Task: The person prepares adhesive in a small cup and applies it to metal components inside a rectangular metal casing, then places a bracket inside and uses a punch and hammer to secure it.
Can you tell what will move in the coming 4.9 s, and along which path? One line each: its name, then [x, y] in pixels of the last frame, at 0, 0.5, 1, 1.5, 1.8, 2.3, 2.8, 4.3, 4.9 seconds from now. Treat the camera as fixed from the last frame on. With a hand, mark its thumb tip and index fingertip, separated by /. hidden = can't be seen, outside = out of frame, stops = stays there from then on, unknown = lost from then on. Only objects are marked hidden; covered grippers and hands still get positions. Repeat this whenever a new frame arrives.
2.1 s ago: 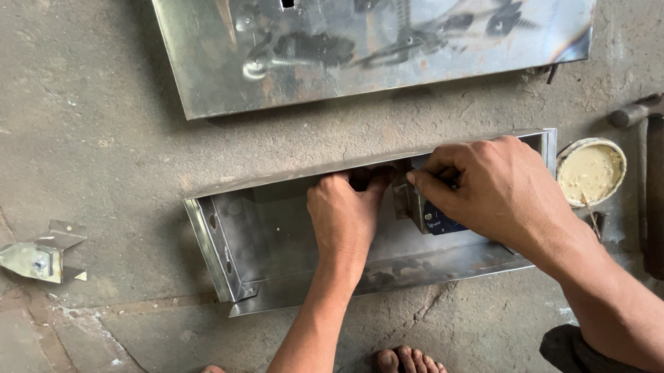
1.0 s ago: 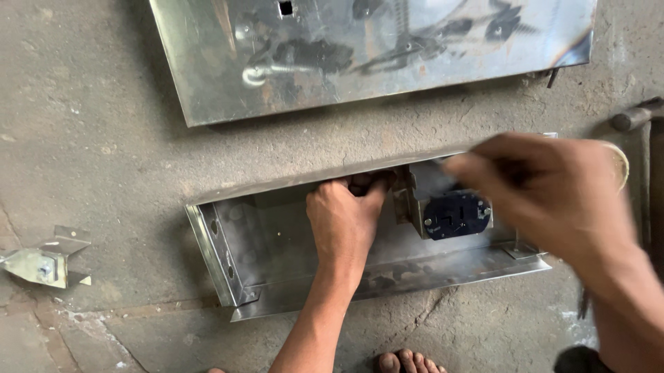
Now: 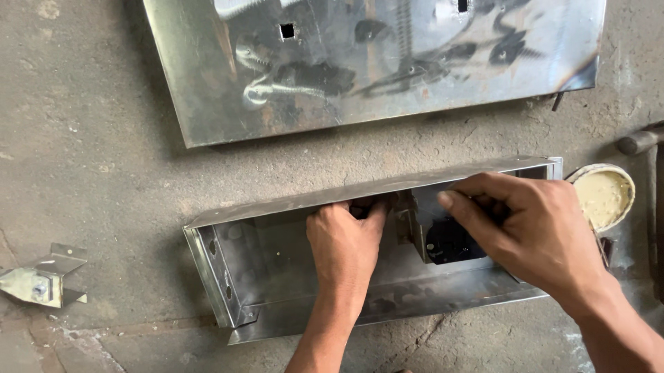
metal bracket with black plate: [438, 228] [435, 230] [434, 231] [434, 231] [445, 224] [441, 218] [437, 216] [442, 212] [435, 216]
thin applicator stick: [599, 244] [599, 244] [599, 244] [599, 244] [595, 239] [590, 233] [586, 228] [634, 213] [422, 198]
left hand: [383, 201]/[367, 199] [383, 202]/[365, 200] [383, 204]/[367, 199] [383, 203]/[367, 200] [384, 198]/[370, 205] [380, 195]/[360, 202] [382, 190]/[363, 199] [389, 188]/[376, 196] [397, 186]/[376, 196]
right hand: [444, 200]/[456, 195] [412, 206]/[426, 197] [414, 205]/[429, 197] [413, 205]/[428, 196] [513, 183]/[502, 182] unknown

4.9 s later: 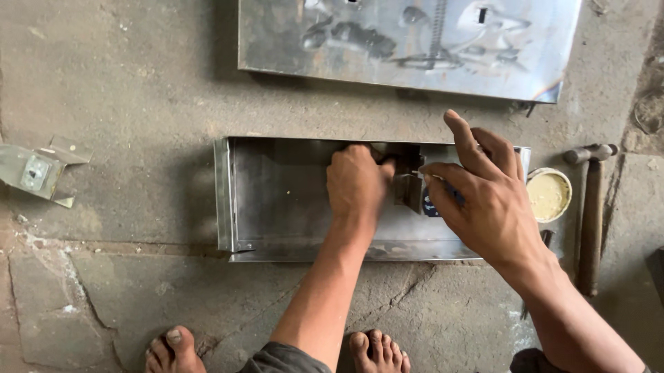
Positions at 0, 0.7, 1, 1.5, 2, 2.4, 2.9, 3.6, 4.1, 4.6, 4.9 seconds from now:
metal bracket with black plate: [419, 193] [417, 191] [415, 191] [414, 191] [432, 191] [435, 191] [435, 191] [437, 191] [419, 191] stops
thin applicator stick: [413, 173] [409, 174] [407, 174] [408, 174] [498, 190] [567, 202] [552, 208] [558, 193] [419, 153] hidden hidden
right hand: [431, 185]/[428, 170] [422, 178]/[418, 167] [420, 178]/[416, 166] [420, 179]/[416, 166] [462, 171]/[460, 164] [575, 209]/[576, 200] [553, 213]/[556, 206] [576, 198]/[570, 192] [429, 164]/[431, 152] [426, 165]/[427, 153] [424, 166]/[427, 156]

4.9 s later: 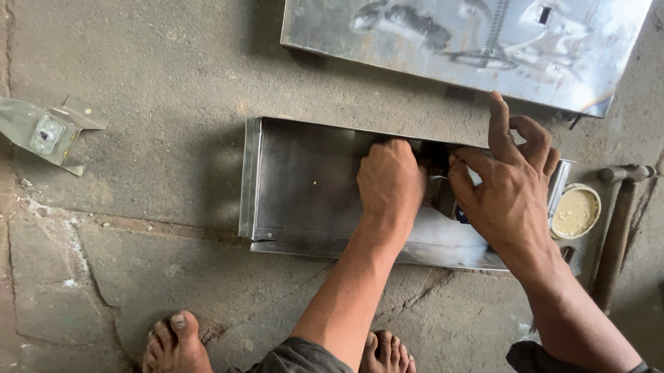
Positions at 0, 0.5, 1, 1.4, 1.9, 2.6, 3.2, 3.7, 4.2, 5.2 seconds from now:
metal bracket with black plate: [443, 194] [441, 194] [440, 194] [452, 190] [446, 188] [438, 188] [439, 184] [443, 188] [437, 187] [454, 203]
small cup of cream paste: [575, 210] [575, 210] [575, 210] [575, 210] [575, 210] [565, 211] outside outside stops
thin applicator stick: hidden hidden hidden [601, 228] [576, 241] hidden hidden hidden hidden hidden
left hand: [408, 159]/[405, 163] [408, 160]/[406, 164] [410, 162]/[402, 164] [416, 156]/[394, 157] [421, 154]/[396, 166] [414, 154]/[390, 163] [409, 151]/[385, 154] [420, 155]/[397, 157] [421, 155]/[398, 158] [361, 214]/[367, 188]
right hand: [454, 169]/[457, 159] [451, 169]/[453, 157] [450, 168]/[452, 159] [605, 240]/[611, 232] [549, 247]/[576, 236] [526, 224]/[615, 200] [646, 222]/outside [496, 183]/[504, 183] [448, 166]/[458, 166] [490, 231]/[521, 157]

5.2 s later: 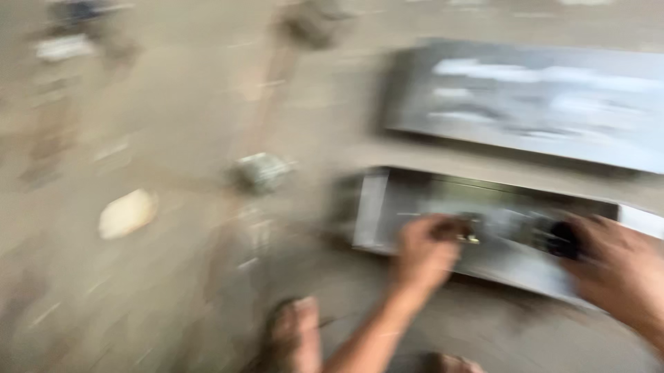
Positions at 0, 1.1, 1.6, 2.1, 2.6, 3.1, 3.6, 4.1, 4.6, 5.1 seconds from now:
rectangular open metal casing: [508, 236] [508, 236] [508, 236] [508, 236] [511, 216] [516, 177] [631, 236] [536, 226] [522, 227] [513, 225]
metal bracket with black plate: [524, 232] [242, 261] hidden hidden hidden hidden hidden hidden hidden hidden
dark iron block: outside outside outside outside [524, 362] [438, 245] [433, 223] [383, 204] hidden hidden
left hand: [451, 243]/[456, 225] [332, 285]/[320, 280] [378, 334]/[374, 325] unknown
right hand: [549, 246]/[566, 194] outside/[444, 319] outside outside [494, 372]/[520, 346] [513, 256]/[497, 233] [656, 286]/[632, 279] [549, 273]/[533, 276] [535, 275]/[518, 274] [527, 276]/[514, 295]

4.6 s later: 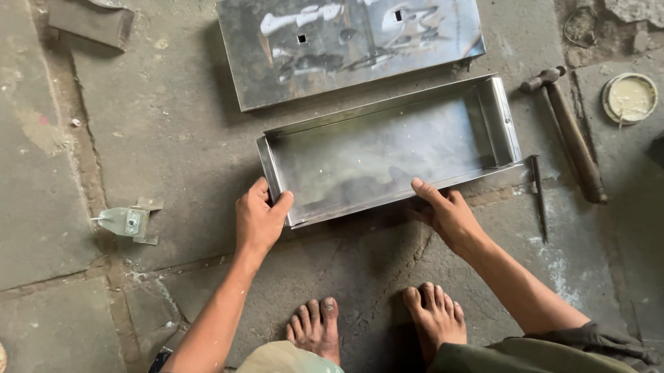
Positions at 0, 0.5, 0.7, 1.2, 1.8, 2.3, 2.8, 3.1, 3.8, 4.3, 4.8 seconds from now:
ball-peen hammer: [570, 132] [570, 132] [570, 132] [570, 132] [564, 121] [627, 135] [582, 245] [504, 251] [410, 272] [416, 269] [452, 194]
thin steel punch: [539, 197] [539, 197] [539, 197] [514, 229] [408, 249] [434, 251] [388, 240] [340, 232] [289, 133] [299, 138] [323, 167]
left hand: [289, 193]/[283, 195] [279, 200]/[274, 202] [282, 194]/[275, 192] [411, 251]/[414, 222] [401, 310]/[403, 294] [409, 296]/[421, 268] [405, 278]/[417, 279] [339, 218]/[354, 207] [306, 142]/[299, 136] [312, 147]/[307, 144] [318, 170]/[325, 160]
right hand: [422, 184]/[412, 189] [419, 187]/[420, 206] [435, 189]/[440, 200] [534, 208]/[526, 205] [560, 147]/[583, 142] [596, 170]/[598, 177] [548, 235]/[543, 259] [498, 281]/[495, 280] [424, 304]/[427, 282] [434, 310]/[429, 294] [436, 262]/[437, 251]

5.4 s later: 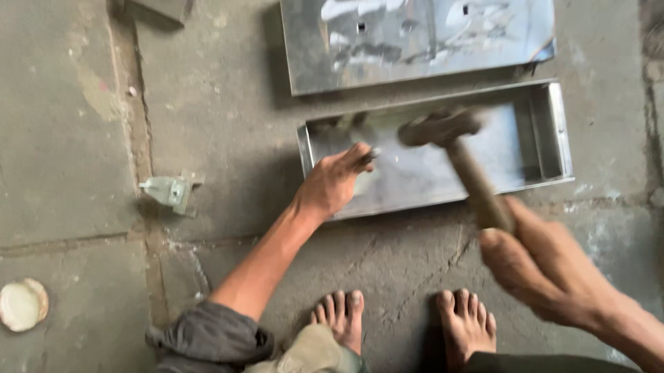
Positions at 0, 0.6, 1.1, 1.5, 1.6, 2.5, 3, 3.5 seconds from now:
rectangular open metal casing: [436, 150] [436, 150] [392, 153] [388, 157] stops
ball-peen hammer: [472, 179] [483, 174] [447, 168] [450, 172] [452, 170] [469, 199] [451, 204] [433, 206]
thin steel punch: [366, 159] [283, 145] [251, 154] [232, 154] [195, 132] [333, 129] [339, 130] [353, 166]
left hand: [365, 165]/[369, 154] [304, 149]/[295, 157] [274, 165]/[261, 179] [245, 160]/[243, 170] [233, 150]/[240, 146] [348, 136]/[346, 135] [353, 141]/[354, 139] [352, 165]/[368, 136]
right hand: [481, 232]/[482, 238] [474, 215]/[488, 191] [436, 203]/[456, 200] [430, 203]/[448, 199] [433, 204]/[449, 200] [448, 245]/[458, 235] [449, 253]/[452, 239] [468, 258]/[468, 252]

